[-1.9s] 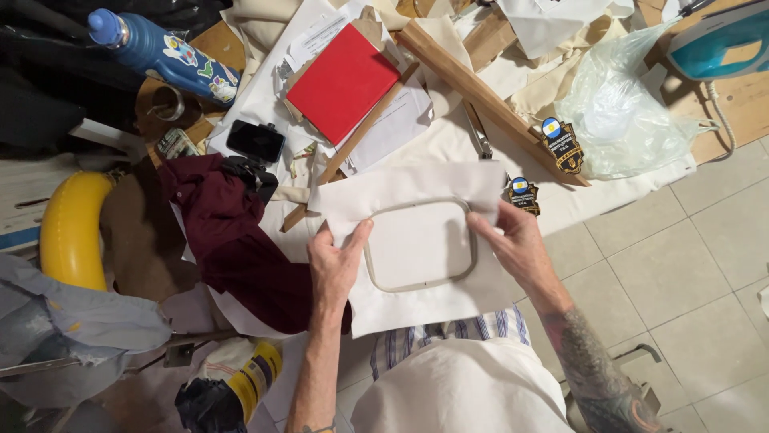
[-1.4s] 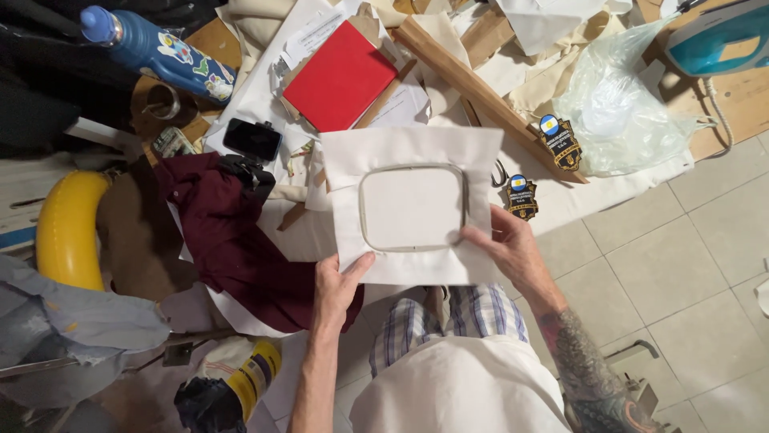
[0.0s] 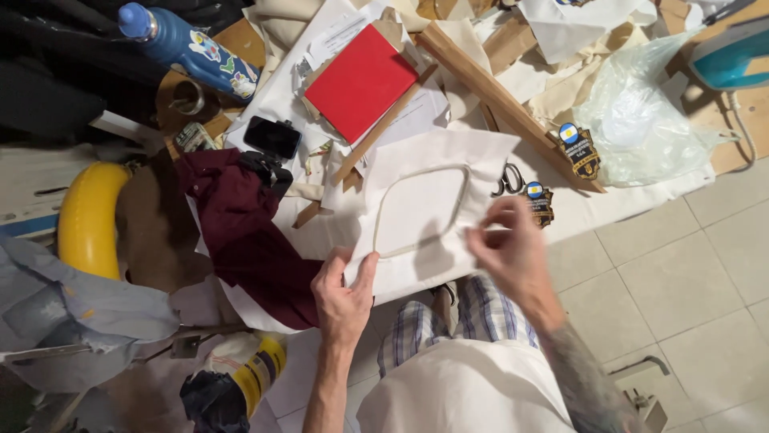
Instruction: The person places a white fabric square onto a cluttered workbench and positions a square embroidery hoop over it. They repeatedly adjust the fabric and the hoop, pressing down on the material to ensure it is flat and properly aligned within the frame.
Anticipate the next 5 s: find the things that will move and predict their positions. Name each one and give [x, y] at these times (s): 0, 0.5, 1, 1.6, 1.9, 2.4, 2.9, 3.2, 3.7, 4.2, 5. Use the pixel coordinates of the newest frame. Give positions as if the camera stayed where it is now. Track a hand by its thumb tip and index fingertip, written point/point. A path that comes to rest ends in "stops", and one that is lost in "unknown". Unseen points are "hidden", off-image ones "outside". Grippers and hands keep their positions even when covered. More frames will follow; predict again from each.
embroidery hoop with white fabric: [422, 210] [424, 208] [409, 214] [419, 237] [420, 237] [420, 241] [423, 244] [422, 244] [422, 243] [432, 223] [433, 226]
left hand: [376, 253]/[364, 260] [380, 254]/[370, 258] [365, 260]/[358, 269] [380, 267]/[366, 272] [384, 266]/[371, 271] [379, 270]/[369, 275] [384, 270]/[375, 280] [382, 268]/[372, 280] [389, 263]/[380, 276] [409, 243]/[388, 233] [459, 246]/[433, 195]
right hand: [470, 230]/[491, 211] [436, 225]/[459, 207] [505, 191]/[495, 188] [477, 217]/[469, 209] [478, 219]/[476, 208] [480, 220]/[469, 215] [474, 226]/[474, 217] [477, 229]/[468, 225] [470, 228]/[470, 223] [466, 211]/[476, 203] [469, 219]/[483, 225]

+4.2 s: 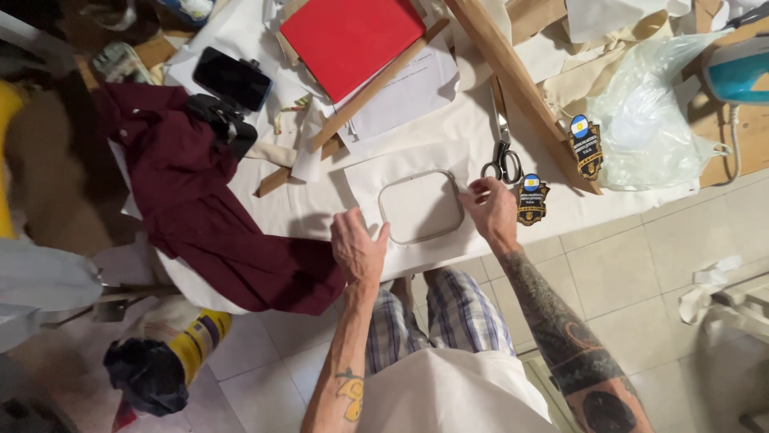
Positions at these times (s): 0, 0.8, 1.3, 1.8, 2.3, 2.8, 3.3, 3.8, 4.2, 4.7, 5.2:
left hand: [393, 227]/[371, 215] [445, 235]/[424, 176] [445, 233]/[425, 174] [440, 233]/[426, 174] [438, 233]/[426, 172] [378, 218]/[372, 224] [385, 221]/[381, 229] [390, 229]/[377, 241] [395, 234]/[386, 245] [391, 222]/[379, 222] [394, 212]/[381, 208]
right hand: [457, 198]/[469, 190] [457, 204]/[471, 212] [452, 203]/[469, 211] [456, 214]/[476, 223] [458, 210]/[478, 222] [395, 246]/[382, 197] [399, 248]/[381, 191] [399, 247]/[383, 194] [400, 234]/[384, 192] [448, 213]/[469, 181] [428, 216]/[444, 205]

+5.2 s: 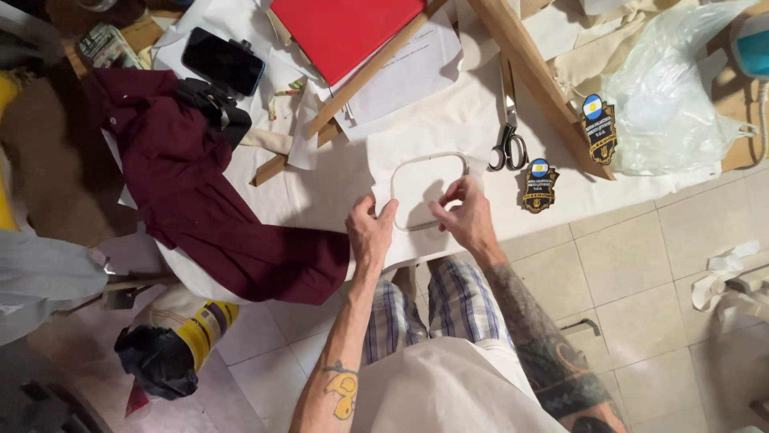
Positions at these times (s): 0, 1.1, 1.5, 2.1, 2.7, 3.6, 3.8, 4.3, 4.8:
embroidery hoop with white fabric: [429, 191] [432, 191] [426, 189] [417, 184] [429, 194] [429, 186] [429, 185] [428, 188] [453, 214]
left hand: [398, 201]/[385, 197] [399, 200]/[386, 198] [389, 212]/[379, 208] [366, 235]/[351, 236] [380, 205]/[363, 200] [420, 150]/[426, 138] [419, 148]/[426, 137] [416, 150]/[420, 137] [428, 183]/[426, 174]
right hand: [433, 205]/[451, 193] [477, 181]/[504, 164] [465, 200]/[490, 185] [436, 192]/[466, 176] [508, 189]/[523, 184] [450, 240]/[445, 208] [448, 235]/[443, 201] [464, 241]/[459, 226] [492, 244]/[491, 247]

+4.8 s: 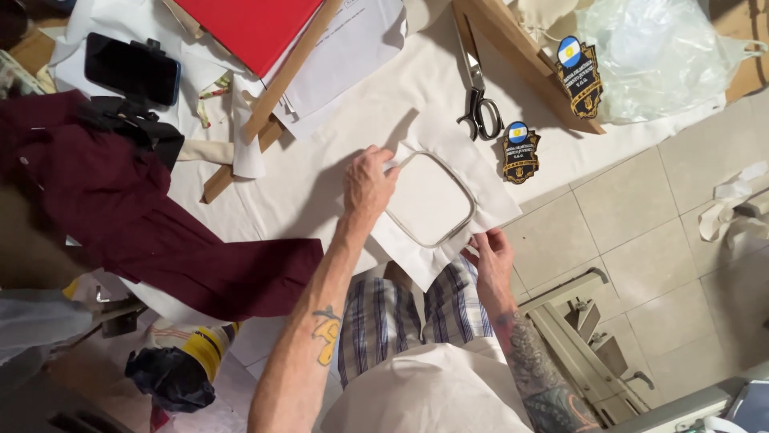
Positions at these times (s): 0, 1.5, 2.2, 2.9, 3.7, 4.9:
embroidery hoop with white fabric: [429, 200] [438, 207] [440, 208] [438, 207] [437, 200] [398, 181]
left hand: [396, 170]/[393, 160] [406, 173]/[405, 162] [405, 178]/[404, 167] [408, 177]/[405, 166] [392, 189]/[385, 181] [364, 155]/[348, 159]
right hand: [475, 227]/[476, 228] [474, 240]/[469, 233] [475, 241]/[471, 239] [478, 238]/[470, 237] [479, 200]/[493, 207] [437, 154]/[455, 173]

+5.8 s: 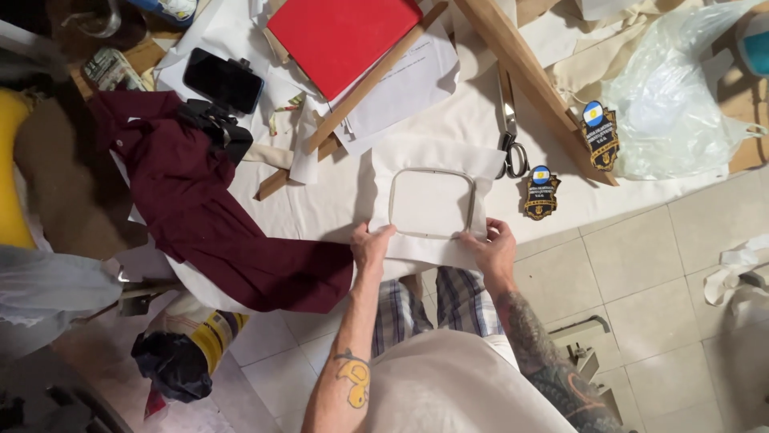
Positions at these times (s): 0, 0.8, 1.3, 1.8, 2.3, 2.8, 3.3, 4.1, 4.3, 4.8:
embroidery hoop with white fabric: [430, 203] [435, 205] [436, 200] [440, 201] [440, 230] [638, 257] outside outside outside outside
left hand: [397, 229]/[378, 226] [391, 211]/[371, 201] [402, 208]/[389, 195] [400, 210]/[383, 198] [401, 259]/[362, 242] [589, 275]/[572, 254] outside outside outside outside
right hand: [457, 237]/[480, 222] [446, 250]/[456, 264] [438, 213]/[455, 203] [459, 219]/[473, 212] [502, 242]/[498, 239] [696, 279]/[662, 268] outside unknown

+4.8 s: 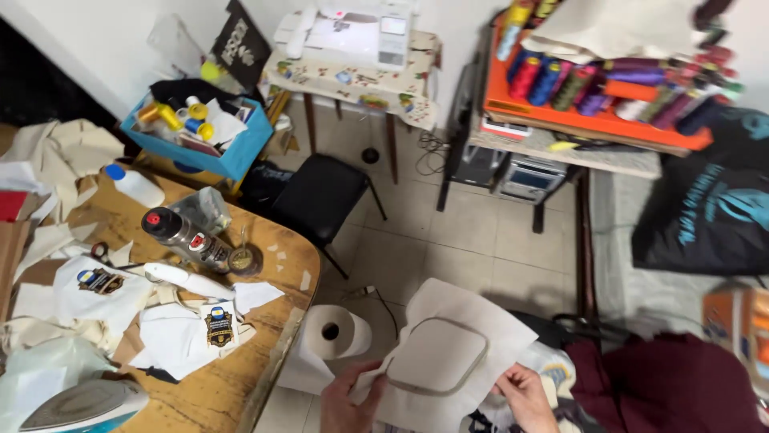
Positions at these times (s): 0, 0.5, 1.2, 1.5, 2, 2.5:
embroidery hoop with white fabric: [437, 356] [408, 158] [332, 64] [337, 41] [332, 44] [339, 48]
left hand: [382, 377]/[382, 364] [377, 170]/[363, 165] [318, 82]/[301, 90] [311, 38]/[307, 43] [314, 39]/[315, 44] [319, 38]/[310, 32]
right hand: [493, 376]/[497, 387] [451, 178]/[445, 181] [372, 59]/[378, 67] [384, 20]/[376, 28] [349, 40]/[343, 26] [344, 43]/[335, 31]

